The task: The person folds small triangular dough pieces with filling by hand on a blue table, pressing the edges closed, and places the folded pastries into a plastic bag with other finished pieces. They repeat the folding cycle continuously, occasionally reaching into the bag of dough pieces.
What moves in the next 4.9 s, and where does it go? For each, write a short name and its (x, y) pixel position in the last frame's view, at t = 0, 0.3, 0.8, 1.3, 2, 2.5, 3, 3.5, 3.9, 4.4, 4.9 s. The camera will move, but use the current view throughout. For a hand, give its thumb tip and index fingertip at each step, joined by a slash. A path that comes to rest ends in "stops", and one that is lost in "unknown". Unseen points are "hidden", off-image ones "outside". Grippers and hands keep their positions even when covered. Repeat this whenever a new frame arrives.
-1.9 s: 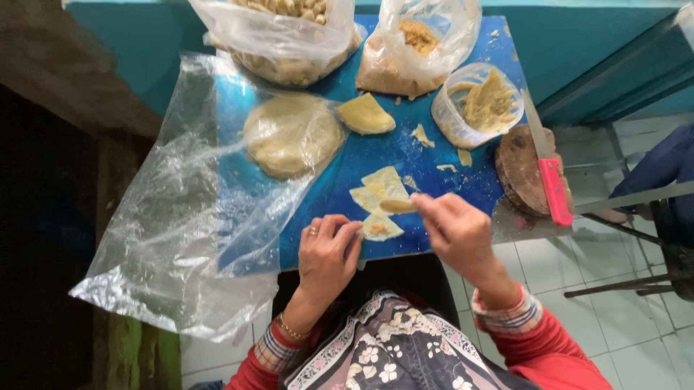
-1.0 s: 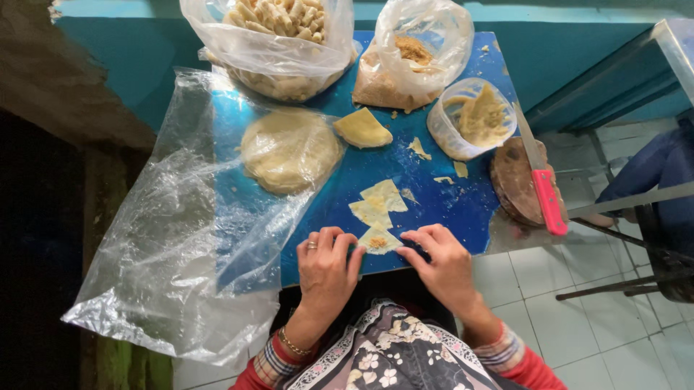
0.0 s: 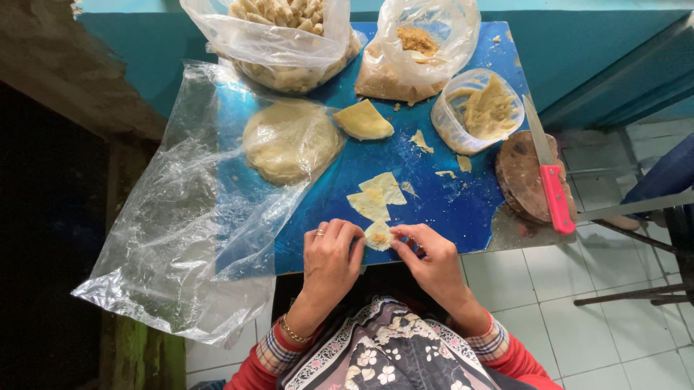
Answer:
small plastic spoon: hidden hidden hidden hidden hidden hidden hidden hidden hidden (417, 37) (448, 46)
triangular dough wrapper: (377, 236) (381, 238) (381, 237) (381, 242) (381, 238) (379, 230) (374, 167) hidden hidden hidden hidden
triangular dough wrapper: (368, 206) (368, 206) (368, 206) (368, 206) (368, 206) (368, 206) (368, 206) (368, 206) (368, 206) (379, 218) (380, 217)
left hand: (363, 240)/(360, 238) (372, 242)/(370, 236) (370, 250)/(374, 247) (375, 242)/(372, 237) (377, 240)/(373, 237) (380, 239)/(376, 231) (375, 227)/(371, 219) (391, 241)/(385, 224) (396, 249)/(388, 236) (393, 249)/(389, 236) (361, 227)/(356, 215)
right hand: (394, 242)/(395, 228) (384, 249)/(392, 231) (389, 248)/(387, 241) (390, 256)/(388, 246) (385, 247)/(388, 240) (387, 247)/(387, 228) (389, 168)/(390, 163) outside (439, 69)/(445, 62) (416, 51)/(419, 54) (469, 39)/(469, 43)

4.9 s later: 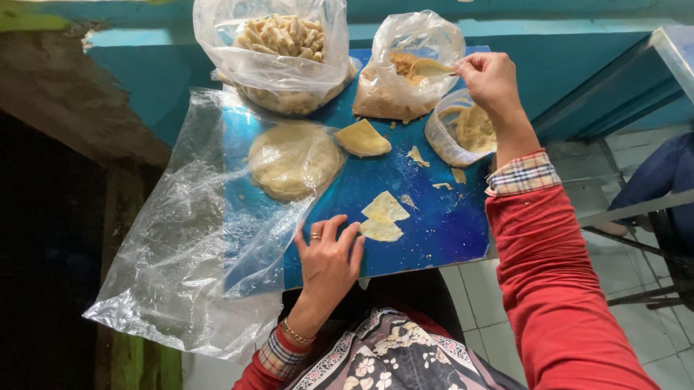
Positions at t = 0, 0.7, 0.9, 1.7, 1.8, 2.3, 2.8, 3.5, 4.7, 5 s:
small plastic spoon: (436, 68) (440, 71) (425, 135) (396, 221) (396, 222) (440, 102) hidden hidden hidden hidden
triangular dough wrapper: (381, 230) (381, 230) (381, 230) (384, 233) (385, 233) (383, 230) (383, 230) (381, 229) (380, 237) (388, 246)
left hand: (363, 241)/(358, 229) (370, 245)/(367, 233) (370, 236)/(369, 222) (377, 249)/(383, 224) (378, 250)/(384, 227) (361, 241)/(359, 229) (364, 236)/(360, 230) (366, 232)/(362, 228) (364, 233)/(371, 223) (364, 234)/(371, 222)
right hand: (455, 62)/(455, 65) (457, 73)/(457, 76) (447, 132)/(446, 134) (414, 221)/(415, 215) (415, 221)/(417, 216) (468, 110)/(467, 110) (442, 93)/(438, 79) (398, 235)/(401, 230) (391, 250)/(384, 237) (401, 259)/(393, 253)

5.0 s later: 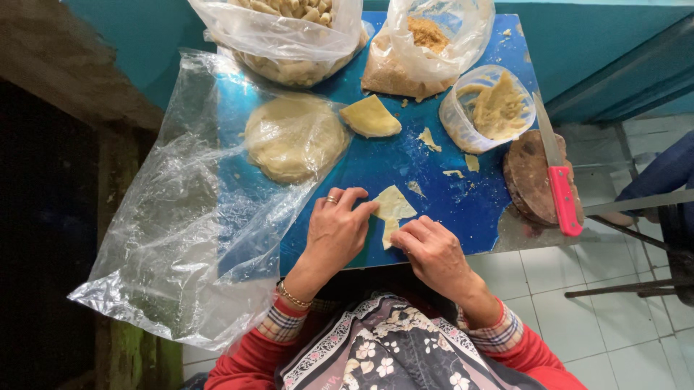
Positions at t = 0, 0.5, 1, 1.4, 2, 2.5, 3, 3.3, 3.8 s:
triangular dough wrapper: (390, 233) (391, 233) (393, 234) (393, 239) (392, 235) (397, 236) (392, 232) (387, 175) hidden
left hand: (366, 218)/(374, 206) (387, 246)/(383, 245) (385, 242)/(382, 243) (384, 247)/(382, 249) (387, 246)/(384, 245) (380, 241)/(382, 240) (391, 231)/(383, 232) (380, 220)/(378, 217) (394, 233)/(388, 224)
right hand: (403, 246)/(395, 239) (393, 246)/(400, 240) (397, 247)/(396, 239) (397, 247)/(400, 243) (396, 244)/(400, 240) (400, 244)/(400, 233) (396, 242)/(399, 226) (405, 178)/(402, 174) outside

